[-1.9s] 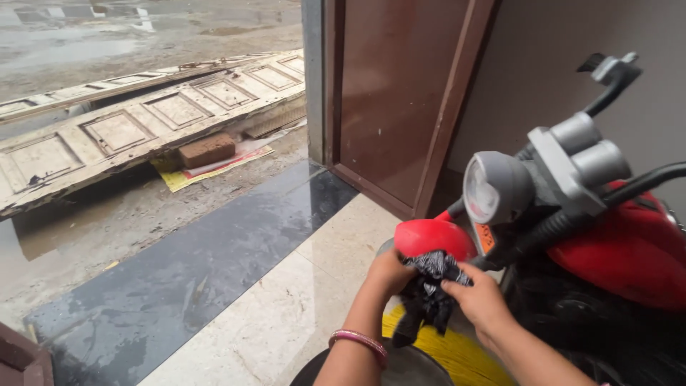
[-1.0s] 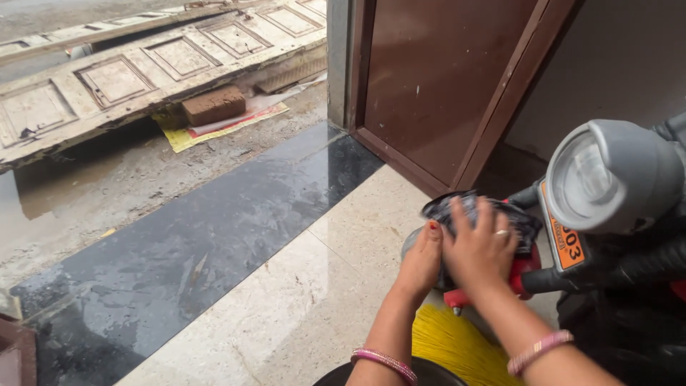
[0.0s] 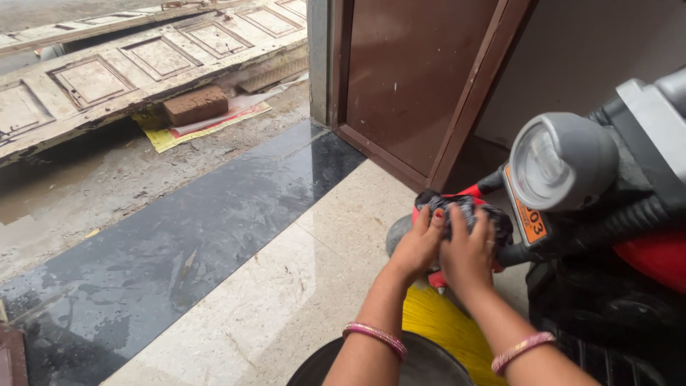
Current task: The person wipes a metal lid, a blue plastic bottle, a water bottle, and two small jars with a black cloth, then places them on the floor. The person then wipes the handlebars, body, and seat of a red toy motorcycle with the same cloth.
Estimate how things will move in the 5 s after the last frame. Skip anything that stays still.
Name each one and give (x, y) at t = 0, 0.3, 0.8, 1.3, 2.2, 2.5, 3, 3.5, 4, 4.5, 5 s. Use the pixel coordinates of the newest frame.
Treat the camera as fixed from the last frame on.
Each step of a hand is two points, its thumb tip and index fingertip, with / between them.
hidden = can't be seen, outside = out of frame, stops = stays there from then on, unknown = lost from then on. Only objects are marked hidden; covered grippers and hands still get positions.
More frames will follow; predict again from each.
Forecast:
black patterned cloth: (463, 217) (467, 251) (480, 272) (587, 182) (574, 168) (547, 243) (566, 218) (589, 93) (557, 94) (552, 99) (575, 129)
left hand: (441, 213)/(425, 207) (440, 216)/(433, 212) (483, 235)/(481, 246) (549, 168)/(545, 182) (541, 191)/(534, 175) (527, 196)/(518, 169) (548, 184)/(538, 183) (550, 195)/(551, 156) (540, 204)/(566, 152) (547, 191)/(573, 152) (546, 195)/(574, 148)
right hand: (442, 231)/(459, 205) (456, 287)/(450, 252) (489, 303)/(476, 262) (583, 195)/(609, 138) (554, 198)/(581, 158) (527, 254)/(538, 221) (596, 214)/(597, 171) (603, 112)/(619, 54) (593, 85)/(557, 41) (557, 144)/(550, 91) (591, 136)/(585, 124)

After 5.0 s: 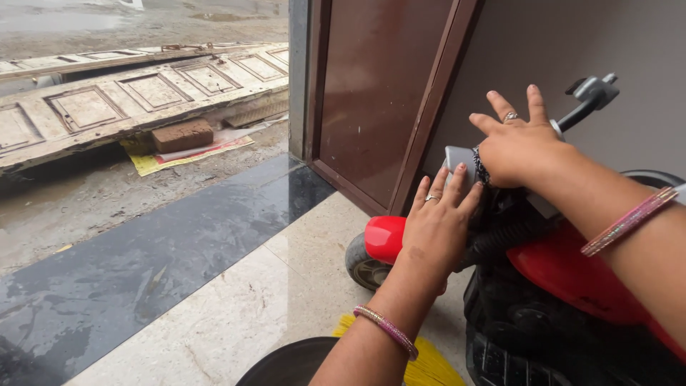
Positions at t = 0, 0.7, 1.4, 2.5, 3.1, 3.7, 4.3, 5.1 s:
black patterned cloth: (481, 168) (528, 290) hidden (546, 259) (506, 228) (474, 207) (518, 229) (542, 266)
red toy motorcycle: (568, 273) (568, 273) (604, 239) (573, 248) (490, 227) (468, 222) (487, 228) (474, 220)
left hand: (461, 220)/(479, 182) (463, 218)/(465, 178) (670, 235)/(623, 229) (546, 192)/(541, 196) (463, 162)/(462, 168) (471, 160)/(461, 159) (492, 172)/(467, 163) (486, 232)/(481, 214)
right hand: (491, 174)/(489, 165) (546, 310)/(546, 284) (546, 273)/(591, 241) (532, 285)/(550, 249) (503, 253)/(509, 219) (470, 230)/(471, 201) (522, 254)/(518, 227) (563, 286)/(549, 256)

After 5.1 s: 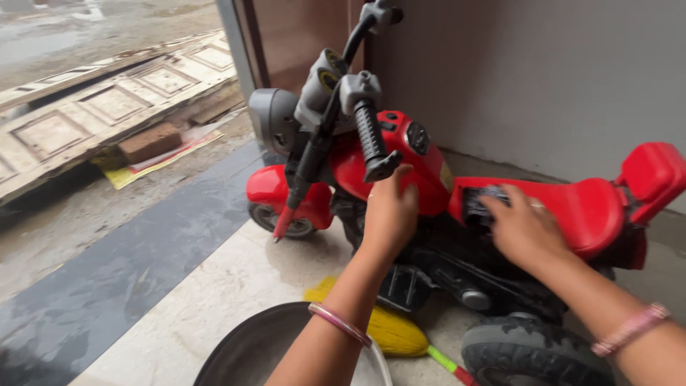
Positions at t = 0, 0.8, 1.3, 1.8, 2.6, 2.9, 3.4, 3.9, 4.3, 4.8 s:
black patterned cloth: (485, 206) (530, 191) (589, 243) (620, 279) (598, 278) (550, 285) (521, 281) (447, 262) (439, 259) (490, 286)
left hand: (405, 180)/(404, 164) (433, 222)/(437, 181) (439, 228)/(440, 184) (439, 229)/(440, 182) (443, 230)/(442, 181) (445, 230)/(442, 185) (442, 228)/(445, 187) (435, 228)/(439, 190) (425, 228)/(437, 190) (440, 223)/(442, 202)
right hand: (504, 221)/(492, 195) (527, 204)/(523, 184) (596, 275)/(586, 242) (646, 257)/(670, 237) (593, 280)/(609, 267) (561, 303)/(548, 286) (527, 301)/(523, 273) (457, 272)/(450, 260) (449, 272)/(438, 256) (509, 292)/(498, 276)

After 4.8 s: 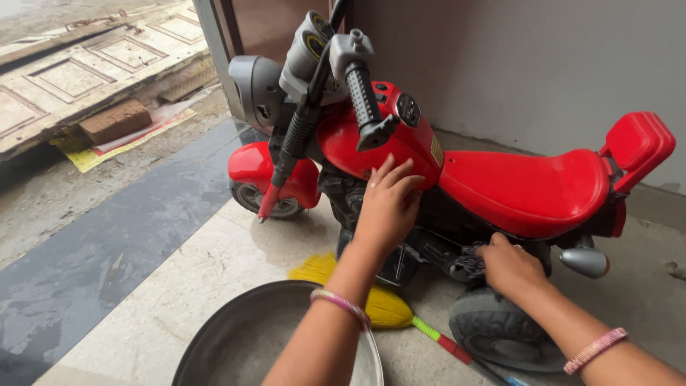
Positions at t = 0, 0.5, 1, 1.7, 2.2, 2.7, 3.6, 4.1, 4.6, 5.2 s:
black patterned cloth: (468, 263) (375, 227) (370, 246) (364, 261) (363, 258) (378, 260) (391, 276) (489, 269) (500, 242) (511, 223)
red toy motorcycle: (388, 150) (388, 150) (388, 150) (388, 150) (388, 150) (388, 150) (388, 150) (388, 150) (388, 150) (401, 156)
left hand: (420, 201)/(422, 180) (360, 209)/(367, 203) (356, 246)/(352, 233) (366, 280)/(359, 251) (370, 290)/(370, 263) (380, 279)/(376, 251) (386, 277)/(380, 263) (480, 280)/(468, 259) (473, 248)/(466, 236) (392, 192)/(373, 178)
right hand: (486, 267)/(476, 253) (375, 215)/(382, 211) (386, 254)/(391, 241) (382, 285)/(368, 251) (390, 289)/(377, 262) (397, 285)/(383, 247) (406, 284)/(390, 267) (508, 286)/(480, 250) (513, 263)/(507, 227) (536, 233)/(525, 196)

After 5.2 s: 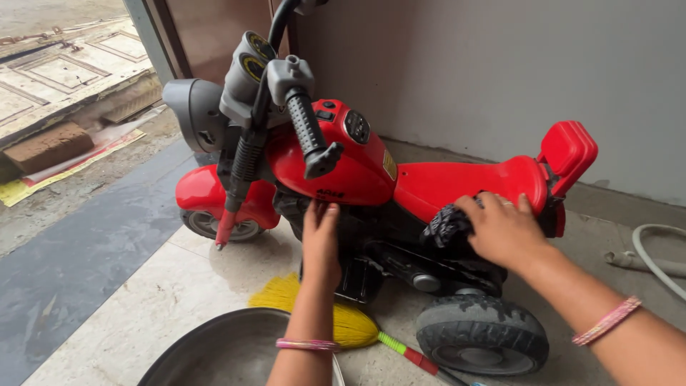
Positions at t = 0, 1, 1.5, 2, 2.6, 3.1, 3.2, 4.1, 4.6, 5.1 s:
black patterned cloth: (450, 228) (529, 227) (599, 239) (599, 229) (579, 209) (510, 172) (497, 184) (421, 175) (450, 117) (449, 135)
red toy motorcycle: (341, 169) (403, 171) (463, 175) (497, 175) (518, 176) (501, 153) (489, 153) (468, 179) stops
left hand: (332, 207)/(315, 193) (385, 191)/(382, 185) (444, 193)/(426, 174) (492, 191)/(476, 186) (495, 198)/(484, 186) (440, 192)/(429, 179) (433, 192)/(427, 180) (387, 183)/(385, 182) (398, 179)/(405, 167) (399, 184)/(386, 155)
right hand: (473, 237)/(461, 201) (551, 240)/(549, 201) (620, 248)/(614, 218) (611, 241)/(625, 208) (575, 218)/(589, 196) (501, 187)/(516, 158) (494, 202)/(502, 167) (466, 165)/(458, 148) (460, 108)/(472, 73) (475, 93)/(478, 100)

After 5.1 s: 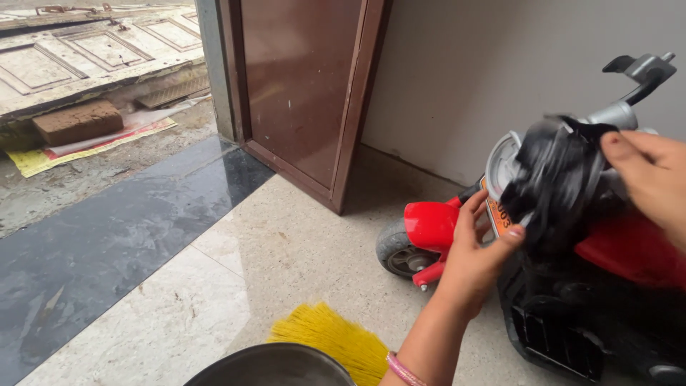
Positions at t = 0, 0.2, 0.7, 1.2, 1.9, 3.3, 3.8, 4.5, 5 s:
black patterned cloth: (557, 182) (561, 225) (569, 222) (561, 216) (563, 235) (582, 207) (590, 208) (575, 228) (551, 251)
left hand: (517, 232)/(491, 195) (533, 255)/(518, 224) (548, 274)/(540, 232) (552, 265)/(530, 219) (555, 264)/(535, 221) (572, 267)/(543, 219) (579, 268)/(552, 220) (571, 267)/(543, 223) (538, 262)/(515, 232)
right hand: (607, 143)/(599, 150) (628, 170)/(619, 165) (578, 151)/(566, 114) (583, 155)/(576, 155) (574, 190)/(544, 119) (587, 140)/(567, 120) (589, 157)/(564, 123) (602, 208)/(560, 135) (567, 272)/(556, 218)

